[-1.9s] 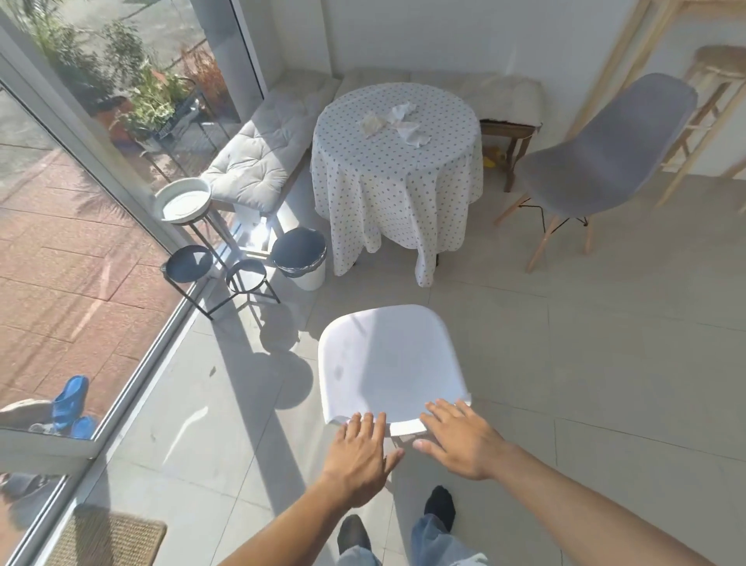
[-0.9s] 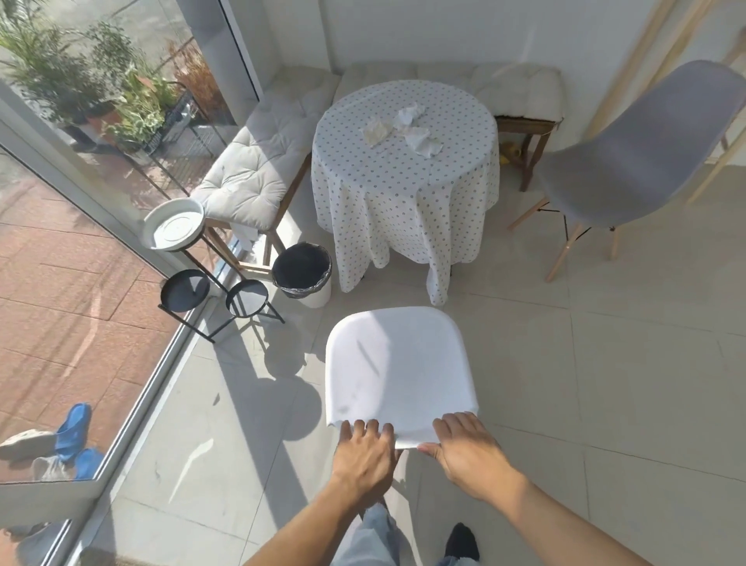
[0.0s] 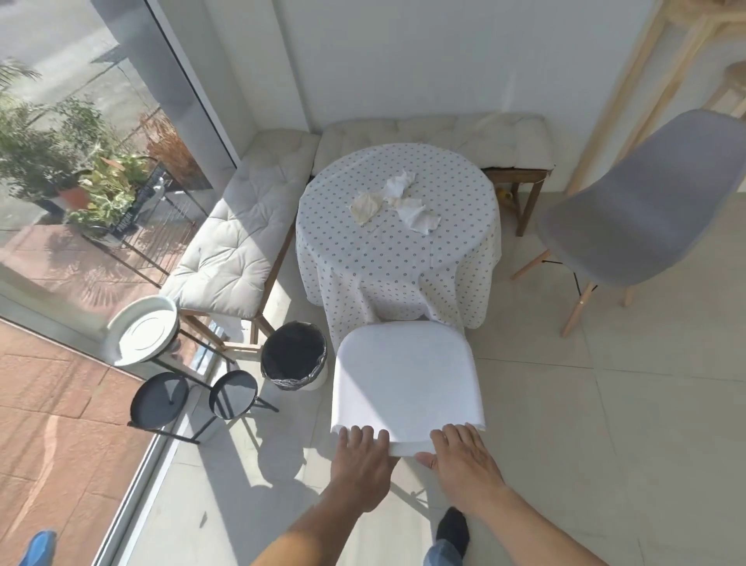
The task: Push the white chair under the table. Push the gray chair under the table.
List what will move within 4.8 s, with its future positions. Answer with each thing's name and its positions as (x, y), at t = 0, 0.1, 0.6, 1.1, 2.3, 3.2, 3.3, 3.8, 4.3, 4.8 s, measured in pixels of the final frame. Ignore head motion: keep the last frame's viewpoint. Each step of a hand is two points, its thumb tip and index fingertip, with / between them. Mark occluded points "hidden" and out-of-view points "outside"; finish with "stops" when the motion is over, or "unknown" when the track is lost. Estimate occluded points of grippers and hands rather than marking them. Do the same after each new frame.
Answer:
white plastic chair: (406, 389) (406, 370) (399, 323) (396, 315) (447, 305) stops
left hand: (386, 452)/(376, 444) (383, 427)/(374, 420) (377, 353)/(366, 345) (365, 338)/(368, 326) (667, 173)/(631, 161) (638, 122)/(604, 128) (646, 121)/(612, 128) (722, 147)/(689, 160) outside/(720, 151) (738, 121)/(732, 138)
right hand: (421, 450)/(439, 441) (417, 424)/(434, 417) (403, 348)/(420, 349) (398, 327)/(423, 325) (738, 151)/(736, 146) (664, 99)/(640, 102) (663, 99)/(638, 102) (713, 122)/(682, 129) (730, 119)/(700, 131) (733, 110)/(702, 123)

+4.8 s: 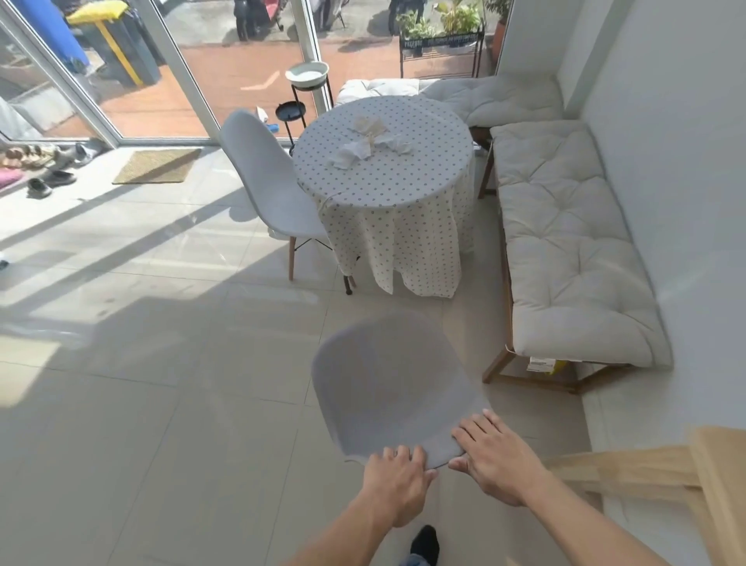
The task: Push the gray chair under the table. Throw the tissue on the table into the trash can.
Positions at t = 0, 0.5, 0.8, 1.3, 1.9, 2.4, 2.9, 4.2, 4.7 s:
gray plastic chair: (396, 391) (394, 333) (396, 293) (396, 254) (406, 239) stops
left hand: (429, 465)/(409, 458) (390, 379)/(374, 373) (378, 316)/(366, 309) (380, 265)/(370, 261) (363, 229)/(365, 220) (320, 153)/(323, 143) (310, 134)/(319, 118) (341, 111)/(349, 109) (369, 130)/(378, 123)
right hand: (449, 460)/(457, 436) (410, 376)/(427, 369) (397, 315)/(415, 313) (398, 263)/(413, 262) (393, 216)/(407, 219) (352, 154)/(372, 156) (353, 127)/(372, 130) (387, 138)/(388, 136) (357, 147)/(367, 144)

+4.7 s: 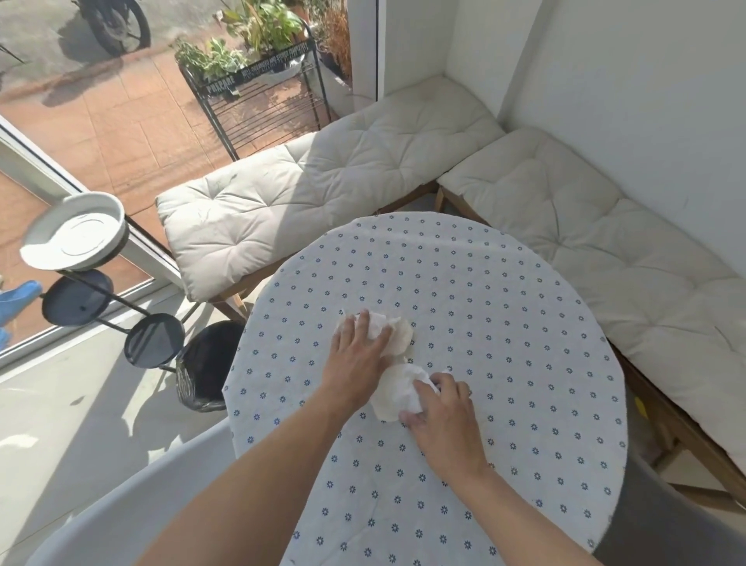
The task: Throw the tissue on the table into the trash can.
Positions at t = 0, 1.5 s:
crumpled tissues: (390, 368) (196, 362)
left hand: (388, 352)/(386, 323) (179, 357)/(184, 353)
right hand: (407, 414)/(415, 392) (220, 364)/(211, 361)

